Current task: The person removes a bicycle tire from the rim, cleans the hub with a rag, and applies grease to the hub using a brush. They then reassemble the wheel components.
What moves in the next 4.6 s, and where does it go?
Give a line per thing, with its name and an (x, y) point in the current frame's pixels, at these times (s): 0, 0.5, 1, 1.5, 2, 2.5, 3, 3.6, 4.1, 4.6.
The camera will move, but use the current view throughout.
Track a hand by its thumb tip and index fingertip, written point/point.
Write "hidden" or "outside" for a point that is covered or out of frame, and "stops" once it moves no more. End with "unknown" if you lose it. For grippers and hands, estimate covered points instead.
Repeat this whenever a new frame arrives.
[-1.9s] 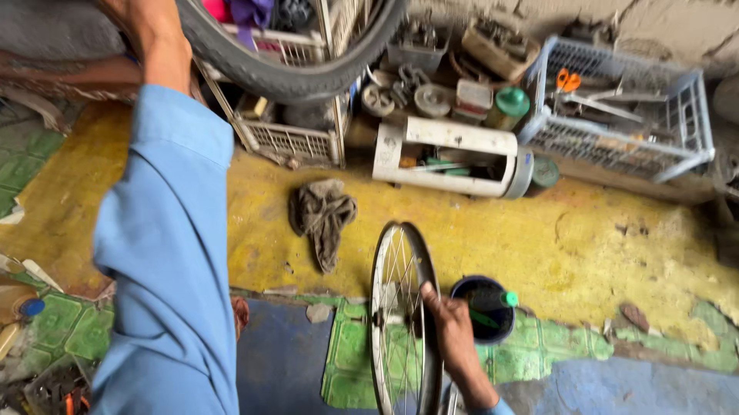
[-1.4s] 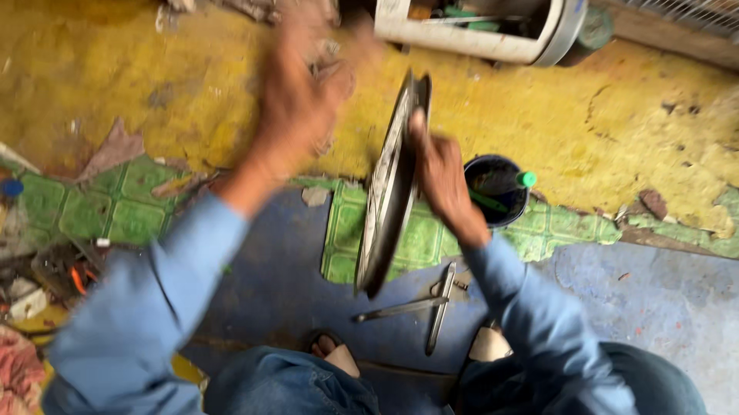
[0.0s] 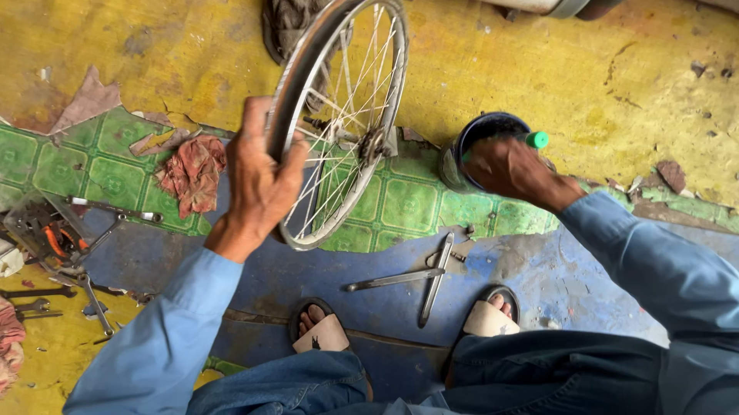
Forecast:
spoked metal bicycle wheel: (342, 124) (366, 119) (378, 126) (354, 128) (305, 124) (297, 121) (308, 123) (348, 126) (307, 116) (275, 151)
dark blue bucket with bottle and brush: (490, 148) (490, 148) (490, 148) (490, 148) (486, 146) (470, 142) (470, 142) stops
left hand: (298, 134)/(284, 116) (361, 174)/(336, 142) (376, 180)/(357, 155) (341, 149)/(324, 133) (268, 118)/(245, 108) (241, 116)/(226, 109) (258, 121)/(242, 108) (318, 139)/(302, 129) (248, 107)/(235, 97) (203, 160)/(197, 148)
right hand: (468, 170)/(478, 169) (390, 177)/(402, 145) (391, 179)/(399, 152) (376, 181)/(396, 135) (458, 178)/(479, 170) (465, 180)/(466, 178) (454, 189)/(471, 178) (454, 190)/(472, 181) (455, 190)/(470, 177) (460, 167)/(467, 163)

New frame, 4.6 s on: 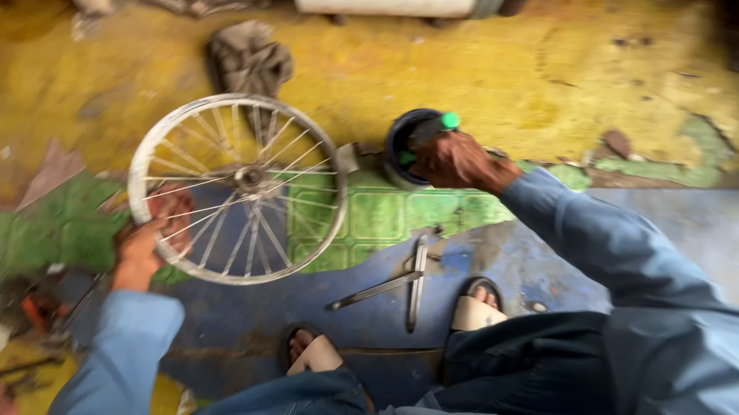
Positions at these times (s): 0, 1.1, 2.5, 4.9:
steel tire lever: (374, 290) (367, 285) (295, 273) (295, 273)
steel tire lever: (416, 286) (397, 301) (318, 253) (318, 253)
left hand: (169, 208)/(162, 198) (164, 202)/(143, 210) (109, 224)/(92, 223) (293, 108)/(268, 101)
right hand: (418, 171)/(424, 166) (388, 266)/(379, 297) (367, 219)/(364, 208) outside

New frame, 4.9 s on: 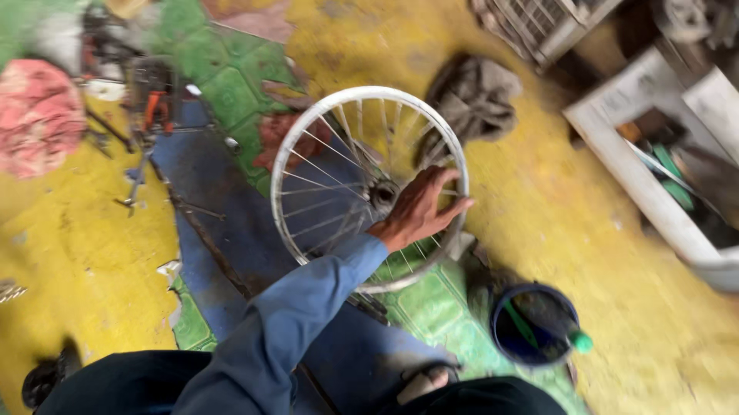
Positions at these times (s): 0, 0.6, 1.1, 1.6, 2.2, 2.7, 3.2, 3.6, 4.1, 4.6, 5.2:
dark blue bucket with bottle and brush: (528, 319) (528, 319) (528, 319) (546, 331) (637, 341) stops
translucent plastic jar of small parts: hidden (470, 237) (461, 265) (481, 267) (524, 261) (512, 258) (507, 253) stops
green domed jar lid: hidden (502, 237) (545, 221) (537, 215) stops
thin metal nail punch: hidden hidden hidden hidden hidden hidden hidden (526, 244) (477, 230) (417, 214) (411, 184)
left hand: (469, 200)/(456, 169) (466, 193)/(494, 219) (454, 219)/(473, 240) (476, 224)/(492, 240) (516, 232)/(511, 244) (505, 235)/(489, 227) (276, 182)/(304, 149) (173, 200)/(156, 191) (220, 158)/(210, 154) (347, 203)/(341, 175) (391, 221)/(391, 175)
right hand: (656, 173)/(713, 139) (482, 281)/(516, 207) (524, 253)/(563, 193) (569, 322)/(574, 304) (679, 312)/(700, 289) (523, 266)/(531, 246) (519, 244)/(510, 238) (532, 256)/(531, 249) (498, 248)/(501, 249) (429, 230)/(455, 189) (419, 182)/(440, 173)

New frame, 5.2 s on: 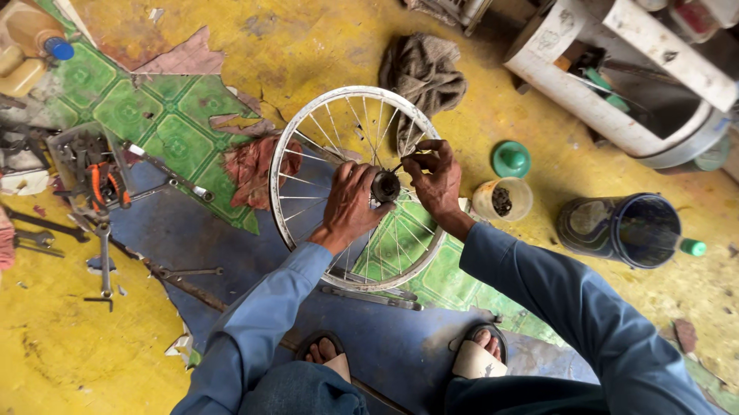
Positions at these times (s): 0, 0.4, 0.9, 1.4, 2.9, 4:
left hand: (394, 208)/(379, 165) (393, 212)/(376, 170) (392, 215)/(373, 172) (388, 215)/(374, 171) (358, 191)/(359, 181) (363, 180)/(364, 167)
right hand: (405, 163)/(421, 147) (398, 165)/(413, 152) (398, 168)/(411, 158) (398, 173)/(405, 165) (426, 168)/(423, 154) outside

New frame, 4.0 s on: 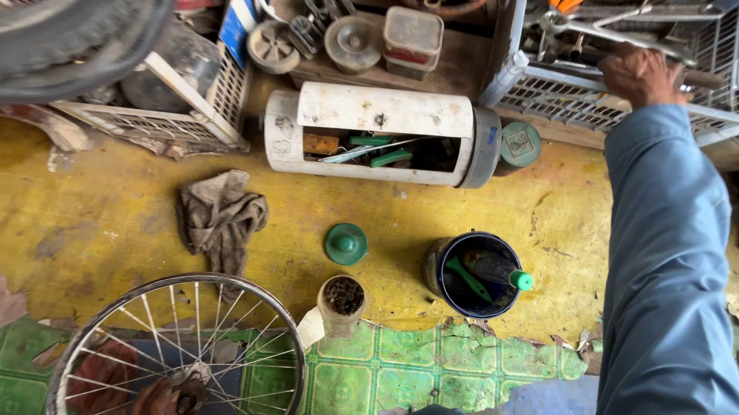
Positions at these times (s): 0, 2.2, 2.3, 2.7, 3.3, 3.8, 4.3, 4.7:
spoked metal bicycle wheel: (179, 375) (166, 390) (162, 396) (169, 389) (185, 375) (183, 375) (182, 376) (175, 381)
claw hammer: hidden hidden hidden (470, 204) outside outside outside outside
left hand: (184, 364)/(179, 352) (179, 385)/(177, 383) (179, 384)/(176, 382) (182, 387)/(179, 380) (198, 373)/(189, 365) (201, 372)/(188, 366) (201, 374)/(186, 368) (189, 382)/(180, 374)

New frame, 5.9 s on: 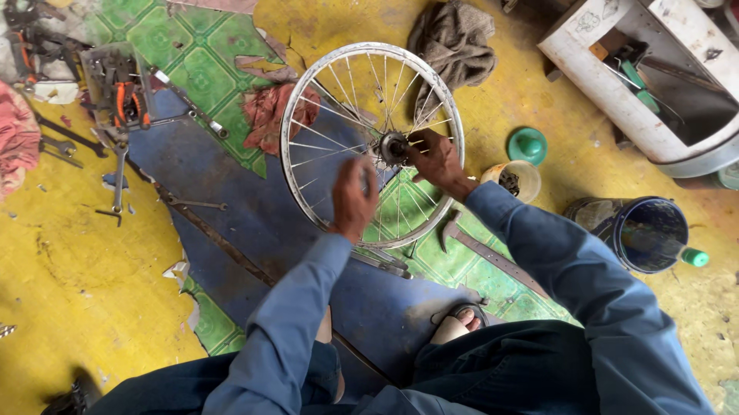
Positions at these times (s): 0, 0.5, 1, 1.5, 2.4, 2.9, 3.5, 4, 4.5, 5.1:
left hand: (377, 171)/(376, 165) (382, 153)/(373, 150) (388, 168)/(389, 178) (378, 140)/(373, 138) (382, 151)/(375, 153) (380, 154)/(370, 153) (372, 166)/(363, 166) (375, 158)/(366, 155) (382, 179)/(370, 183) (382, 141)/(374, 141)
right hand: (401, 149)/(406, 136) (401, 157)/(400, 152) (387, 143)/(380, 138) (388, 170)/(409, 145) (400, 163)/(402, 141) (403, 155)/(402, 153) (390, 152)/(389, 148) (398, 165)/(404, 161) (397, 142)/(390, 130) (400, 156)/(402, 158)

